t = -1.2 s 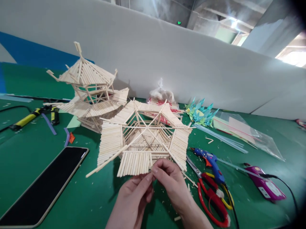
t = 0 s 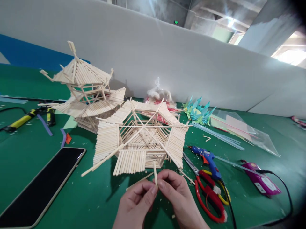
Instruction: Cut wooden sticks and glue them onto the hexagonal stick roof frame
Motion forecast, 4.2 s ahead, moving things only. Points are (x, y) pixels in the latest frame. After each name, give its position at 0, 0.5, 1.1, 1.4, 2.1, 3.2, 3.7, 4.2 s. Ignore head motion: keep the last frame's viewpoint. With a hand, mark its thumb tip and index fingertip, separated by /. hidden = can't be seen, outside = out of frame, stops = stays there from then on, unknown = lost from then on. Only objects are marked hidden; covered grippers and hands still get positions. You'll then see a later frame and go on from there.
short wooden stick: (155, 174) (153, 173) (158, 175) (163, 182) (177, 200) (166, 196) (164, 194) (166, 197)
red and yellow scissors: (204, 182) (204, 182) (204, 182) (204, 182) (204, 182) (203, 181) (214, 183) hidden
left hand: (159, 184)/(158, 191) (156, 183)/(154, 189) (161, 194)/(162, 205) unknown
right hand: (159, 181)/(157, 185) (158, 180)/(155, 184) (160, 184)/(161, 190) (166, 196)/(169, 204) (217, 185)/(213, 178) (213, 187)/(208, 174) (212, 194)/(209, 182) unknown

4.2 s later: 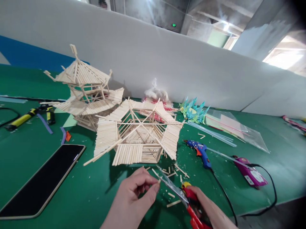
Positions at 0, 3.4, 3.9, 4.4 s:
left hand: (157, 183)/(161, 194) (160, 189)/(163, 198) (158, 194)/(165, 201) (159, 193)/(170, 203)

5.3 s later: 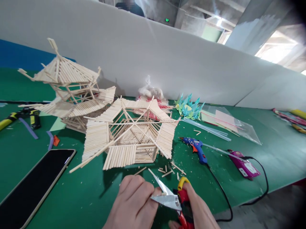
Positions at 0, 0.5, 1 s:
left hand: (154, 193)/(157, 205) (159, 192)/(161, 201) (151, 196)/(157, 190)
right hand: (179, 222)/(176, 189) (178, 210)/(175, 206) unknown

